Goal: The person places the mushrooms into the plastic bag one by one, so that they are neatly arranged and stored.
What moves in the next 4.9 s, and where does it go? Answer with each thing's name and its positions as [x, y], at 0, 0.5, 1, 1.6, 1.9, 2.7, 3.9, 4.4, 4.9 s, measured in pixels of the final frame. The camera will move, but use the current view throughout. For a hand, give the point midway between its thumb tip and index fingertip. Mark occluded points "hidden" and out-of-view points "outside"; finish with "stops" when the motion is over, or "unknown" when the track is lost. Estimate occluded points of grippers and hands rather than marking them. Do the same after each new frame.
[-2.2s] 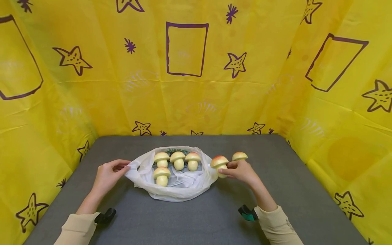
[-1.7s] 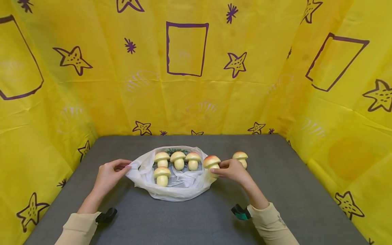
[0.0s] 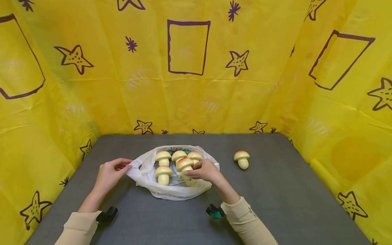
yellow mushroom with reddish cap: [186, 168] [183, 171] [181, 174] [179, 177] stops
right hand: [185, 174] [184, 178] [181, 181] [179, 185] [179, 185] [180, 182] [189, 176] [206, 167] [221, 161]

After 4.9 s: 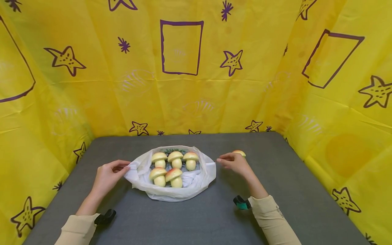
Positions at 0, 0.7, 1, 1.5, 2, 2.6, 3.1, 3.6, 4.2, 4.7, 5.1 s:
right hand: [217, 161] [233, 158] [239, 159] [242, 159] [240, 161] [238, 163] [237, 163] [239, 164] [239, 164] [237, 164] [235, 165]

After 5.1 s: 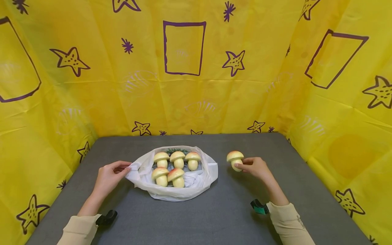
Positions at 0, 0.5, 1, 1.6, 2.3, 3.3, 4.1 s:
yellow mushroom with reddish cap: [236, 161] [233, 160] [228, 160] [217, 162] [206, 164] [195, 170] [193, 175]
right hand: [237, 166] [234, 166] [228, 165] [218, 168] [205, 171] [194, 177] [193, 182]

